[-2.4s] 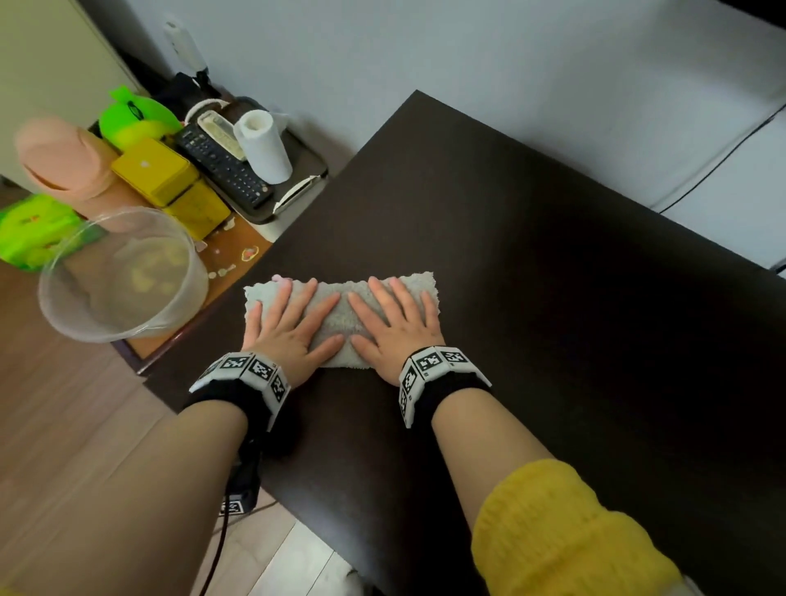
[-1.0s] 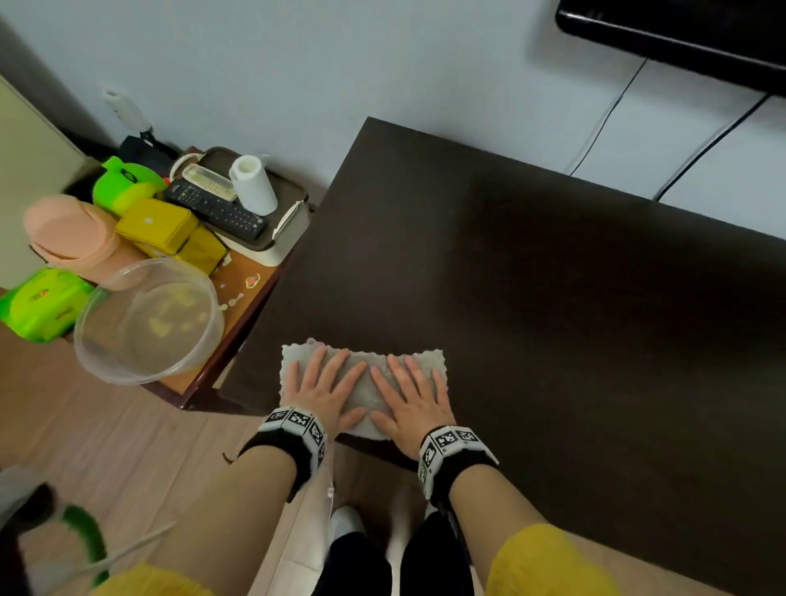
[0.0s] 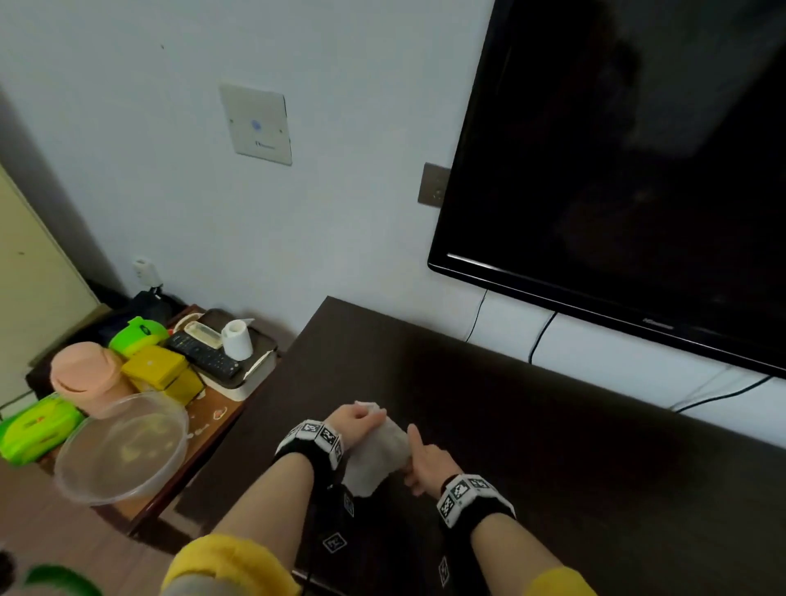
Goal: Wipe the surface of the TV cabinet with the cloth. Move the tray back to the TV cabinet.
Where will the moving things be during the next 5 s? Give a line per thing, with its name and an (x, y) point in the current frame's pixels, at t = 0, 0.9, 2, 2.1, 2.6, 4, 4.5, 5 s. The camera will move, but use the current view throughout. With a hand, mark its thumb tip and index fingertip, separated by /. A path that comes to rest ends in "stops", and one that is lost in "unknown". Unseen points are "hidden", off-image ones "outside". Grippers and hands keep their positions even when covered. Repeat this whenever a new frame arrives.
light grey cloth: (375, 452) (363, 472) hidden hidden hidden hidden hidden hidden
brown and white tray with remotes and paper roll: (225, 353) (225, 353) (225, 353) (225, 353) (225, 353) (224, 348) (225, 333) (238, 296)
left hand: (388, 412)/(382, 431) (341, 427)/(321, 413) (161, 381)/(171, 386) (166, 388)/(170, 395) (148, 381)/(159, 376) (190, 325)/(183, 315) (194, 318)/(180, 312) (203, 278)/(192, 275)
right hand: (408, 430)/(402, 470) (387, 436)/(406, 436) (270, 378)/(281, 369) (272, 382)/(282, 371) (251, 379)/(257, 377) (254, 366)/(262, 370) (261, 347)/(263, 348) (272, 313)/(282, 314)

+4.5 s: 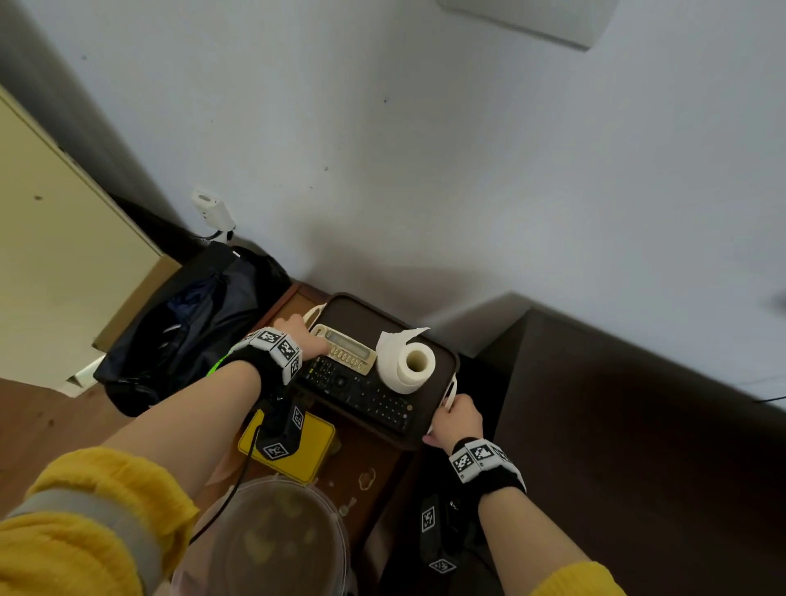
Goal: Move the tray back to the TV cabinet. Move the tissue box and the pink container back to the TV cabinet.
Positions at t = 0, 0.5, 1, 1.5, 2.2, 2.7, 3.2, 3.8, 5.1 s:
brown and white tray with remotes and paper roll: (375, 371) (415, 335) (579, 376) (664, 406) (644, 387) (637, 388) stops
green tissue pack: (130, 480) (130, 480) (130, 480) (130, 480) (130, 480) (130, 480) (130, 480) (163, 477) (109, 458)
pink lidded container: (186, 453) (186, 453) (186, 453) (186, 453) (186, 453) (186, 453) (186, 453) (163, 450) (82, 449)
left hand: (328, 351)/(297, 327) (357, 302)/(327, 284) (516, 331)/(482, 317) (608, 384)/(566, 366) (572, 381)/(543, 343) (390, 437)/(375, 393) (213, 481)/(192, 485) (159, 527)/(114, 467) outside
right hand: (442, 411)/(441, 407) (493, 387)/(500, 378) (701, 443)/(696, 431) (783, 468)/(770, 452) (767, 441)/(753, 449) (591, 499)/(599, 515) (286, 495)/(305, 449) (133, 490)/(155, 404) (36, 542)/(20, 384)

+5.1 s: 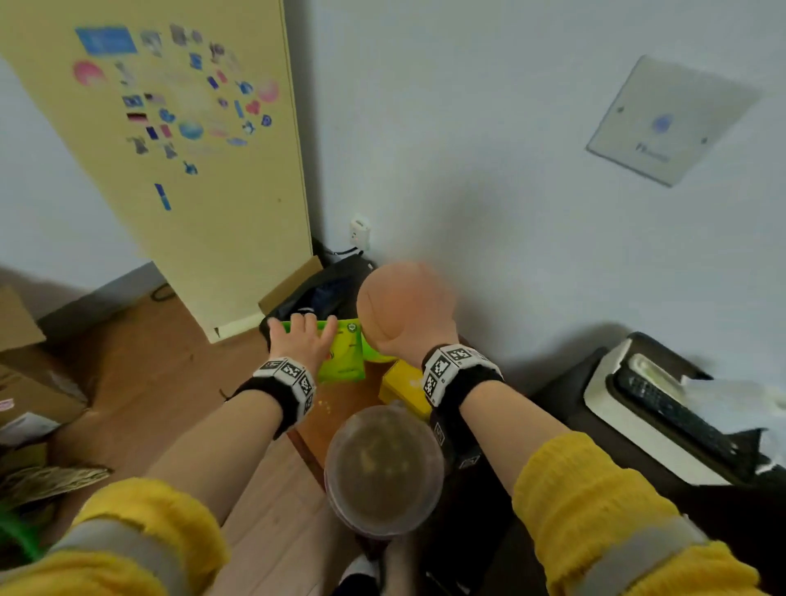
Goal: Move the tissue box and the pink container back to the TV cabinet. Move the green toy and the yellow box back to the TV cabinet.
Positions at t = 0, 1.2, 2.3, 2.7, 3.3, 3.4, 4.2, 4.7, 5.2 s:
green tissue pack: (332, 349) outside (784, 488) (757, 474) (784, 477) outside outside stops
pink lidded container: (403, 307) outside outside outside outside outside outside stops
left hand: (315, 366)/(330, 308) outside outside (770, 467)/outside outside outside (525, 420)/(524, 405) (406, 406)/(396, 402) (371, 364)/(366, 326)
right hand: (372, 343)/(395, 270) outside outside outside outside outside (643, 444)/(638, 409) (502, 415)/(502, 393) (392, 391)/(422, 365)

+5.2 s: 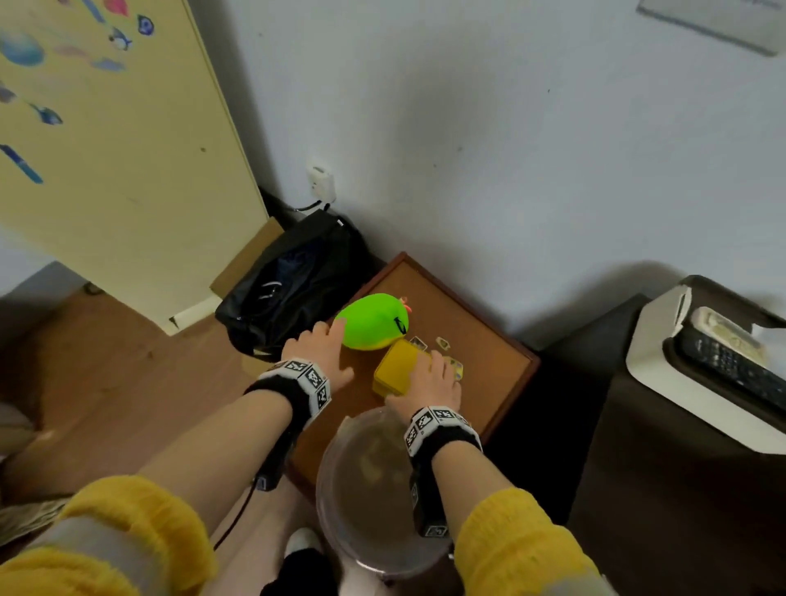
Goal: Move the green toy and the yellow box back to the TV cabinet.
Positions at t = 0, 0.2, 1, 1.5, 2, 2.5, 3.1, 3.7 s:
green and yellow duck toy: (372, 321) (374, 322) (425, 306) (672, 347) outside outside outside outside
yellow box: (403, 370) (406, 370) (464, 347) outside outside outside outside outside
left hand: (355, 365)/(341, 314) (369, 362)/(367, 302) (432, 321)/(423, 293) outside outside outside outside outside
right hand: (388, 394)/(421, 353) (390, 387)/(424, 339) (462, 384)/(504, 324) outside outside outside outside outside

